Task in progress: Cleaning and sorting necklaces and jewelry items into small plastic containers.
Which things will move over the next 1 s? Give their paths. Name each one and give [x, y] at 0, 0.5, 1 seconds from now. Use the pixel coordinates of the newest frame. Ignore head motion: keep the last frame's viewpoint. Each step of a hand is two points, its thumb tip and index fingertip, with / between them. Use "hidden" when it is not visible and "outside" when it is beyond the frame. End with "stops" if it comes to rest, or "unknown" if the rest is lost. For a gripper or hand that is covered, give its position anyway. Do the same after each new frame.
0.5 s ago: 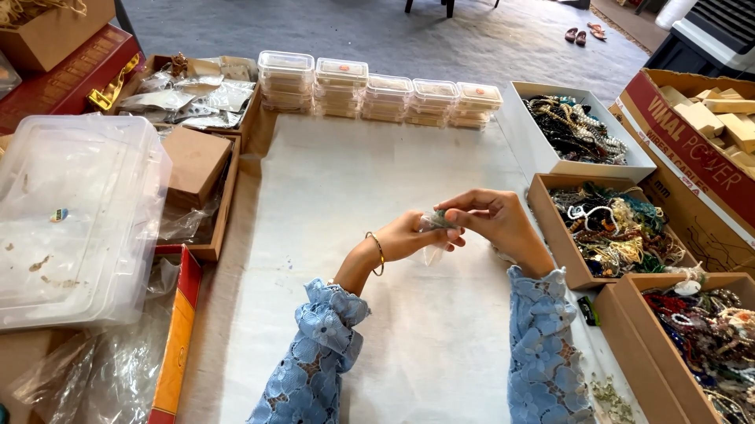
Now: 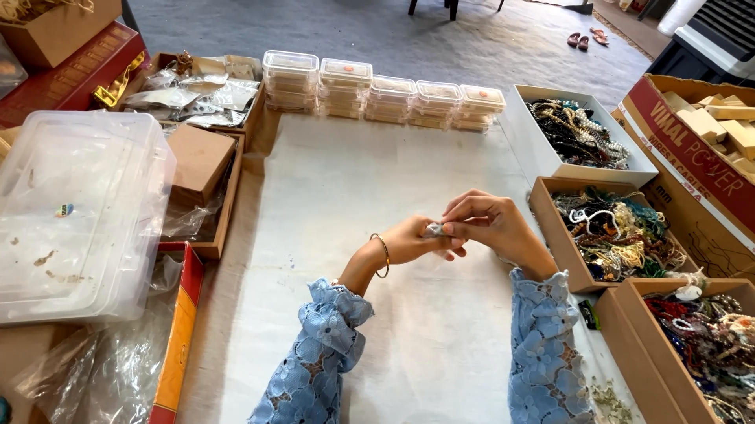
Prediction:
small clear plastic bag of beads: [435, 230] [432, 225] [438, 210]
left hand: [459, 241]/[462, 245] [448, 239]/[452, 232] [448, 225]/[434, 202]
right hand: [450, 227]/[447, 221] [447, 234]/[441, 224] [453, 208]/[448, 200]

